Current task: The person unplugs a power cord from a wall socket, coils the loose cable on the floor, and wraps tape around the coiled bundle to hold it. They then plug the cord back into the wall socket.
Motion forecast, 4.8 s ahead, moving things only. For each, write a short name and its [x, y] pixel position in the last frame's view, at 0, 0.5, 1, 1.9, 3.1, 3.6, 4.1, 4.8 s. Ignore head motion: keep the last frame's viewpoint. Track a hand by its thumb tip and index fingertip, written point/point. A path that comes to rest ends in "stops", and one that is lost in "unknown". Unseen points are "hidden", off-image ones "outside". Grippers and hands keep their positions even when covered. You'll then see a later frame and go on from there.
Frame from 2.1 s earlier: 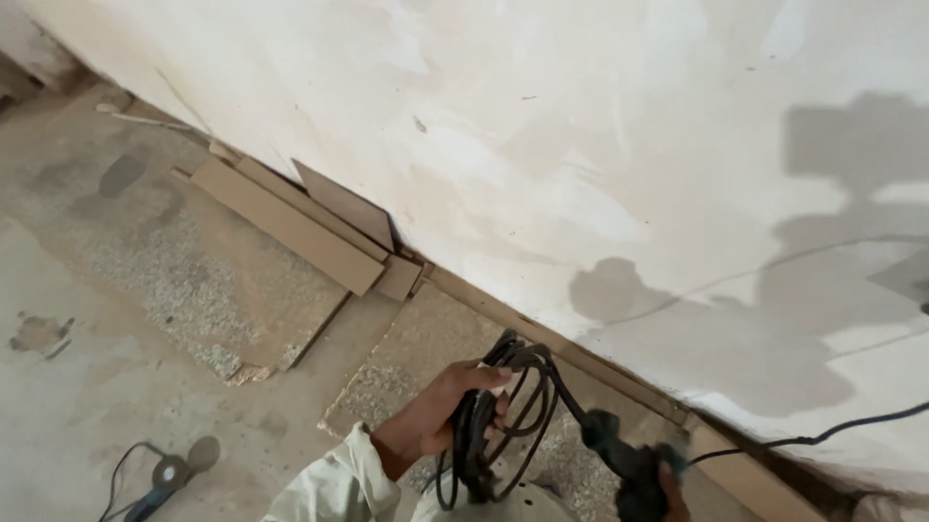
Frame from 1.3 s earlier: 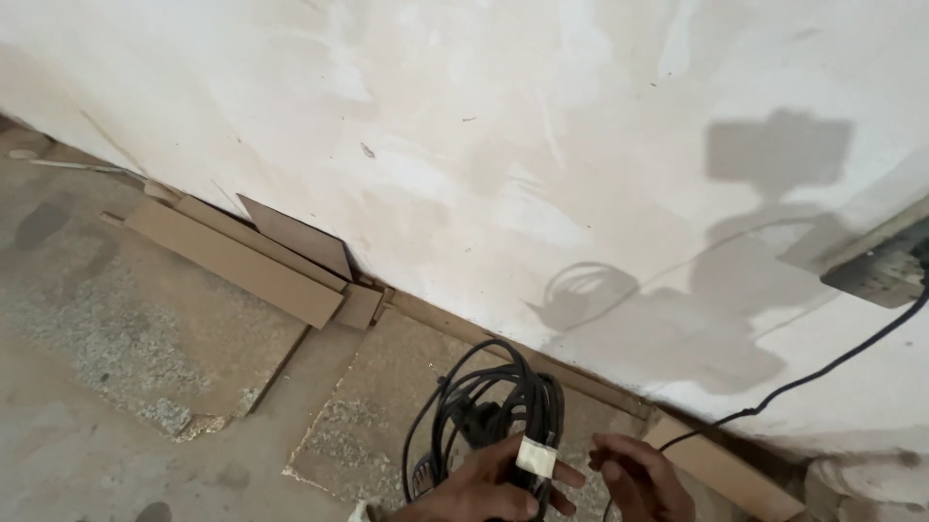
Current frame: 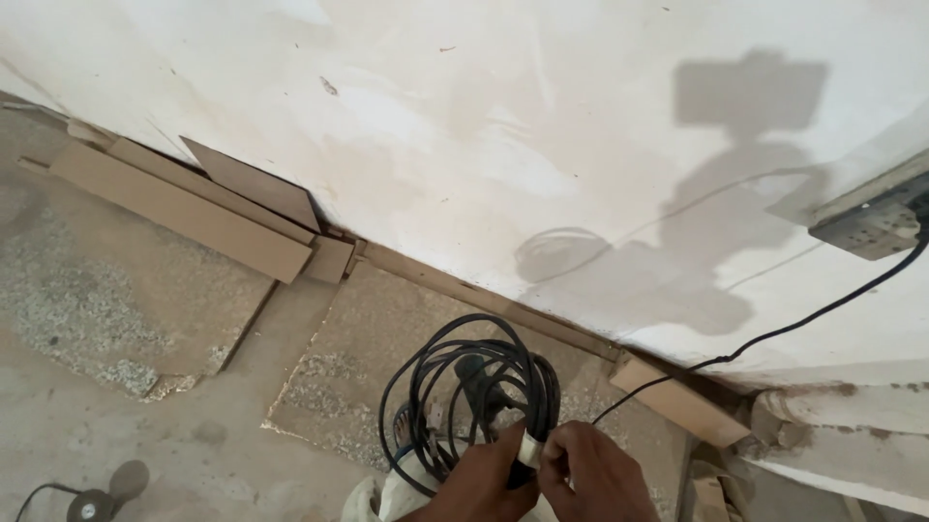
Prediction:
coiled black power cable: [472, 405] [476, 413] [475, 410] [471, 415] [554, 430] [551, 424] [584, 435] [630, 437]
strip of white tape: [531, 451] [530, 452] [526, 449] [531, 443] [548, 488] [549, 484] [561, 497] [590, 473]
left hand: [531, 482]/[527, 424] [539, 481]/[544, 446] [540, 483]/[536, 461] [538, 484]/[539, 452] [531, 430]/[563, 460] [515, 432]/[548, 449] [537, 480]/[549, 466] [577, 486]/[569, 467]
right hand: [544, 461]/[556, 445] [580, 455]/[592, 446] [551, 465]/[560, 442] [548, 506]/[571, 503] [594, 452]/[572, 444] unknown

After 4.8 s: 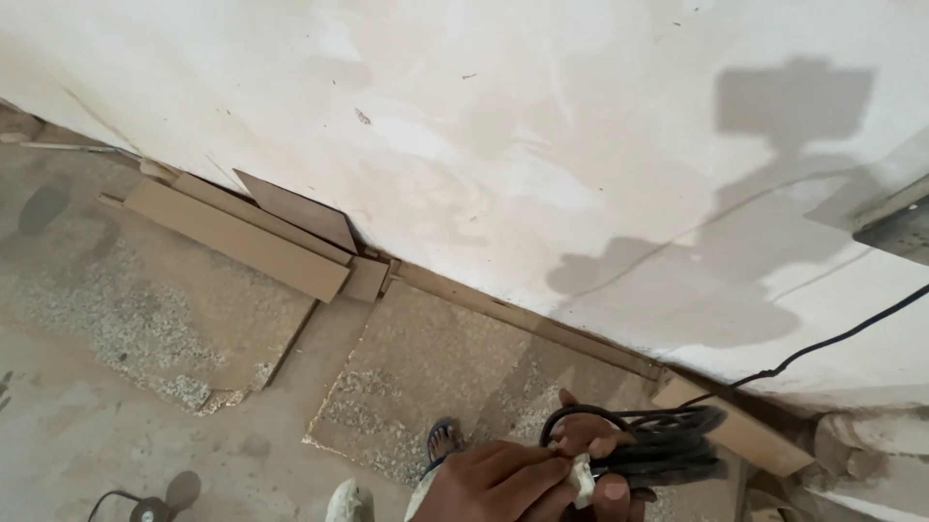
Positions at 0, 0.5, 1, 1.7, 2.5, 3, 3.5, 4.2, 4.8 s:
coiled black power cable: [636, 449] [656, 472] [670, 487] [686, 496] [638, 475] [616, 465] [623, 468] [655, 498] [668, 503]
strip of white tape: [582, 480] [588, 481] [594, 488] [600, 486] [596, 494] [580, 500] [580, 496] [576, 476] outside
left hand: [569, 492]/[562, 473] [569, 486]/[564, 475] [568, 510]/[576, 485] [590, 497]/[587, 477] [567, 482]/[564, 455] [547, 472]/[545, 496] [576, 519]/[570, 503] [582, 504]/[565, 501] outside

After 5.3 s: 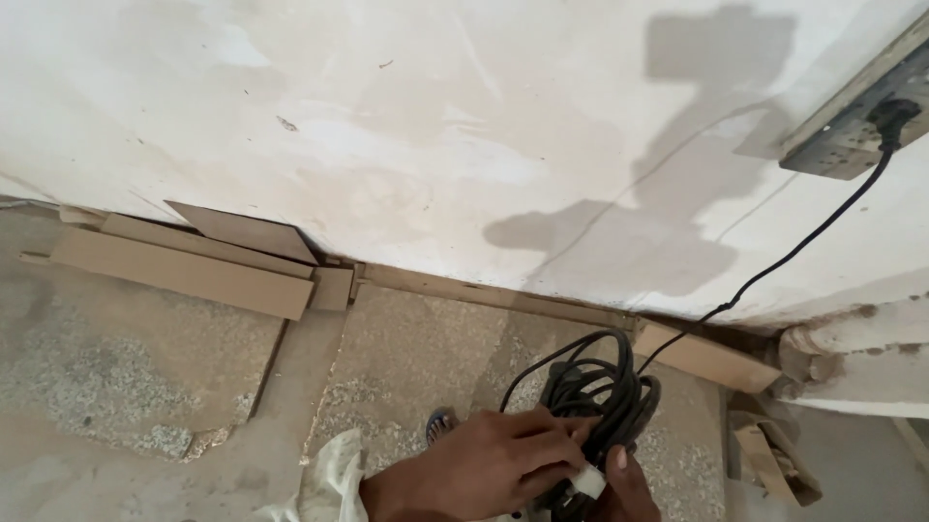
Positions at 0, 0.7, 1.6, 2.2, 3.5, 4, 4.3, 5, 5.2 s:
coiled black power cable: [589, 412] [578, 407] [581, 404] [577, 404] [543, 433] [532, 431] [515, 444] [545, 432] [547, 430]
strip of white tape: [586, 480] [579, 486] [584, 480] [583, 482] [603, 494] [593, 494] [583, 484] [570, 438] [558, 440]
left hand: [569, 482]/[573, 459] [537, 502]/[545, 490] [564, 483]/[573, 467] [565, 468]/[558, 473] [562, 502]/[554, 488] outside/[548, 512] [553, 512]/[553, 489] [561, 480]/[554, 451] [557, 475]/[550, 444]
right hand: [617, 433]/[578, 425] [596, 434]/[555, 421] [608, 434]/[567, 433] [605, 430]/[569, 437] [637, 500]/[648, 465] [582, 468]/[596, 478] [569, 451]/[579, 400] [577, 469]/[581, 444] [569, 465]/[557, 455]

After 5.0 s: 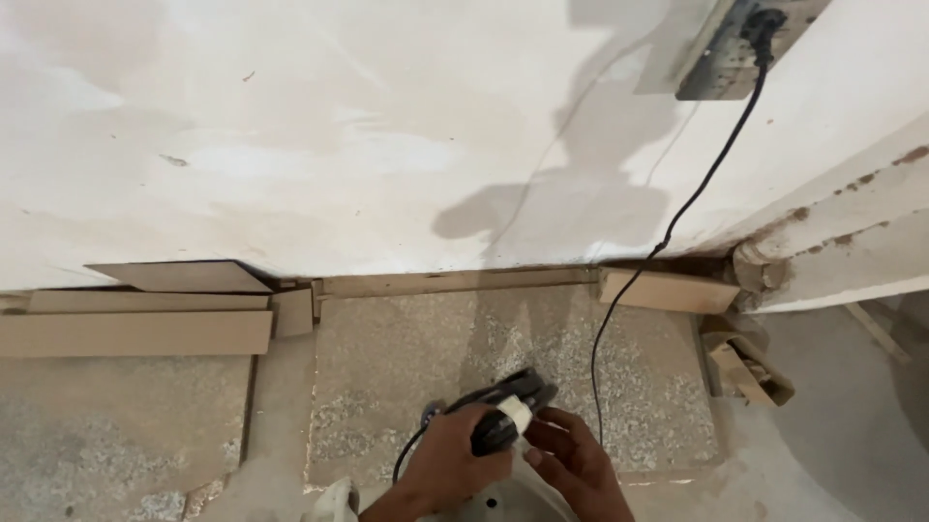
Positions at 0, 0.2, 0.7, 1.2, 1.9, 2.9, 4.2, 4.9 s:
coiled black power cable: [491, 416] [493, 413] [475, 419] [466, 428] [450, 453] [498, 421] [446, 421] [467, 431]
strip of white tape: [515, 416] [511, 417] [539, 427] [534, 407] [498, 431] [507, 393] [611, 384] [622, 350]
left hand: [509, 460]/[505, 431] [506, 456]/[501, 425] [504, 455]/[495, 427] [525, 480]/[512, 452] [521, 498]/[518, 444] [513, 444]/[497, 402] [465, 419]/[458, 385] [478, 431]/[477, 393]
right hand: [535, 442]/[540, 415] [527, 440]/[518, 432] [586, 431]/[578, 442] [563, 357]/[550, 368] [467, 368]/[474, 387] [507, 447]/[512, 408] [617, 426]/[617, 414] [519, 439]/[517, 414]

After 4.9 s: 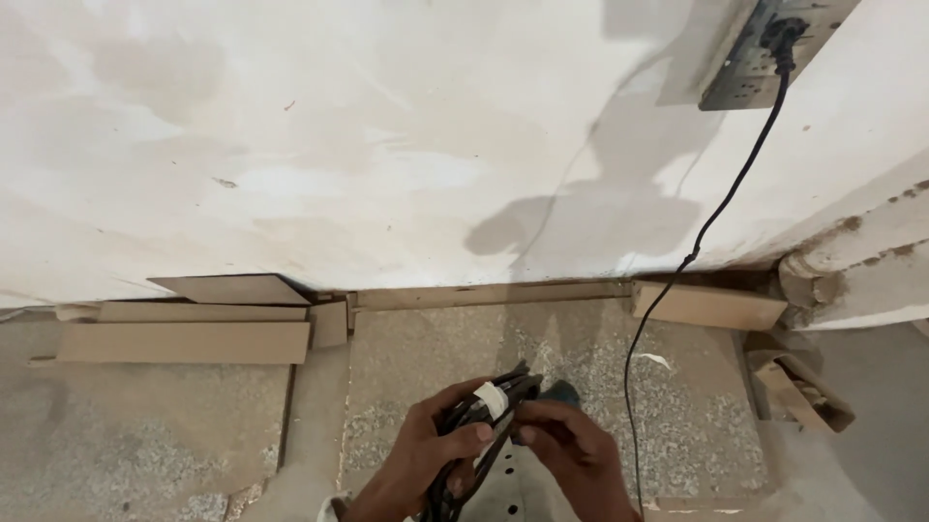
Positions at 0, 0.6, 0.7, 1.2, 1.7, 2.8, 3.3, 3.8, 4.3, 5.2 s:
coiled black power cable: [479, 423] [464, 410] [463, 411] [443, 434] [456, 446] [448, 433] [454, 441] [455, 433] [448, 434] hidden
left hand: [488, 423]/[490, 388] [515, 454]/[500, 382] [518, 459]/[496, 379] [513, 473]/[521, 406] [527, 500]/[522, 436] [514, 485]/[498, 461] [518, 485]/[501, 462] [508, 457]/[494, 433] [507, 472]/[499, 416] unknown
right hand: [533, 435]/[531, 411] [540, 429]/[543, 412] [541, 428]/[544, 407] [563, 437]/[571, 425] [556, 460]/[576, 443] [538, 453]/[539, 427] [546, 466]/[554, 464] [545, 473]/[544, 468] [544, 459]/[541, 446] [521, 415]/[504, 410]

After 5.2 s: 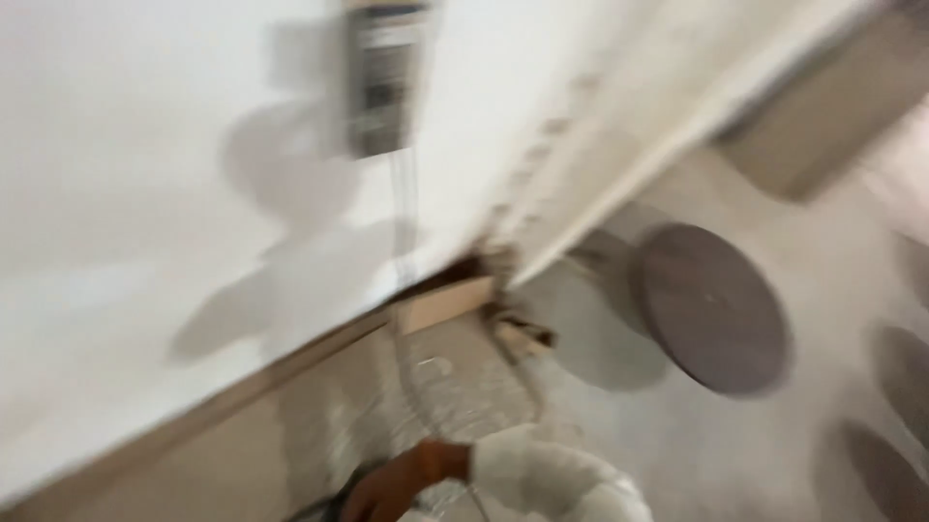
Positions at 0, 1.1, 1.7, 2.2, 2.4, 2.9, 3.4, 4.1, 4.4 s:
right hand: [368, 481]/[350, 489] [487, 448]/[471, 435] [435, 509]/[423, 488] outside/[405, 516] outside/[405, 515] outside/[404, 508] [424, 507]/[409, 491] outside/[407, 510] [417, 497]/[409, 480]

